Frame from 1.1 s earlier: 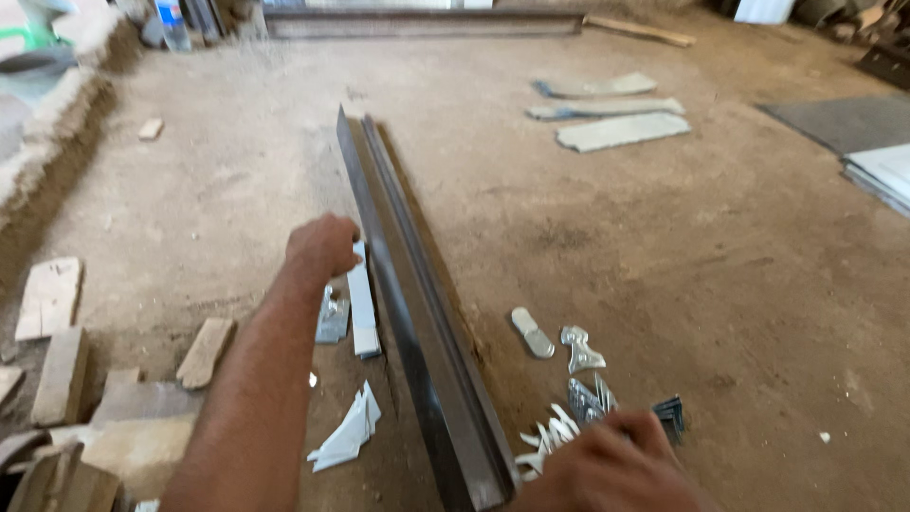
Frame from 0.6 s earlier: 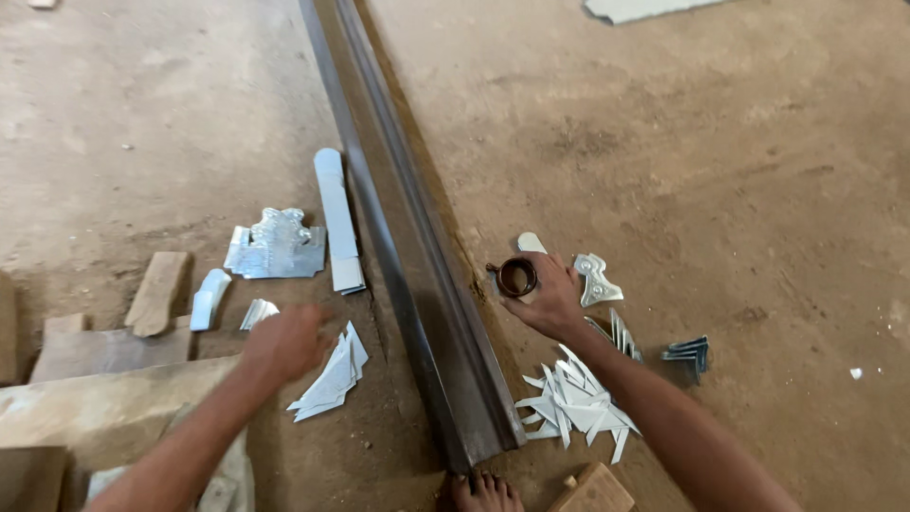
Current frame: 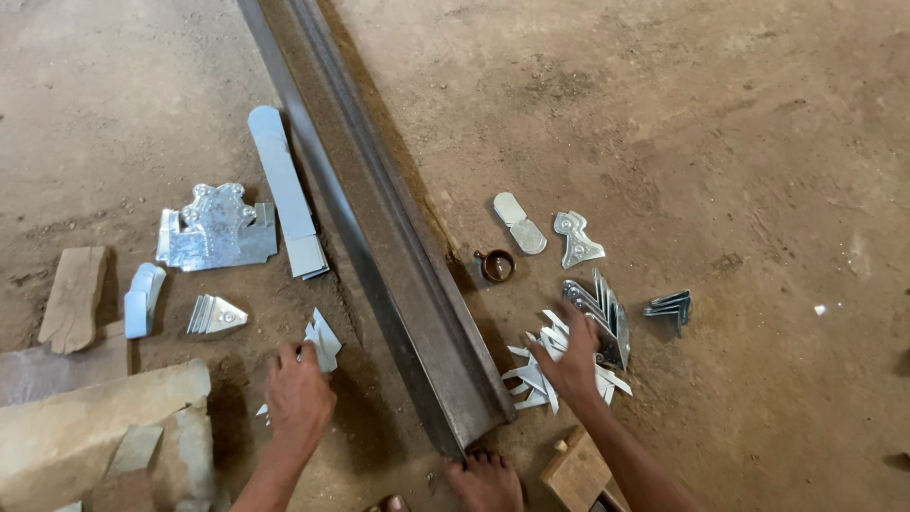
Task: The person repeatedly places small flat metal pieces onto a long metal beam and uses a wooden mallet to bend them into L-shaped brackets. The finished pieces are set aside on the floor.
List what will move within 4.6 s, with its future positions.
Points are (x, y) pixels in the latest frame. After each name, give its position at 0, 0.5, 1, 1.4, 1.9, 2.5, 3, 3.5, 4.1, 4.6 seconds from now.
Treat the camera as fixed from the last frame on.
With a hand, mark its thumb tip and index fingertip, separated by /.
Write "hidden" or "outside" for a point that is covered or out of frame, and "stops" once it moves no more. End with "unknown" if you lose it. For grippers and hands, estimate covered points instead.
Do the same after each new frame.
wooden mallet: (579, 472) (579, 472) (580, 376) (487, 312) (523, 341) (481, 324) (641, 348) (485, 298) (481, 318) (569, 326)
triangular sheet metal piece: (313, 348) (314, 343) (415, 371) (418, 370) (420, 370) (417, 373) (403, 376) (400, 372) (400, 371) (458, 354)
left hand: (325, 379)/(306, 346) (318, 376)/(307, 362) (414, 365)/(410, 350) (415, 361)/(408, 339) (418, 361)/(412, 344) (418, 361)/(411, 341) (413, 366)/(408, 359) (416, 358)/(406, 353) (413, 359)/(407, 366) (456, 326)/(448, 319)
right hand: (535, 344)/(569, 300) (471, 474)/(457, 457) (475, 463)/(468, 448) (541, 428)/(537, 442) (544, 426)/(544, 438) (525, 418)/(529, 433) (470, 450)/(477, 444) (510, 406)/(508, 445) (511, 414)/(511, 453) (597, 440)/(596, 418)

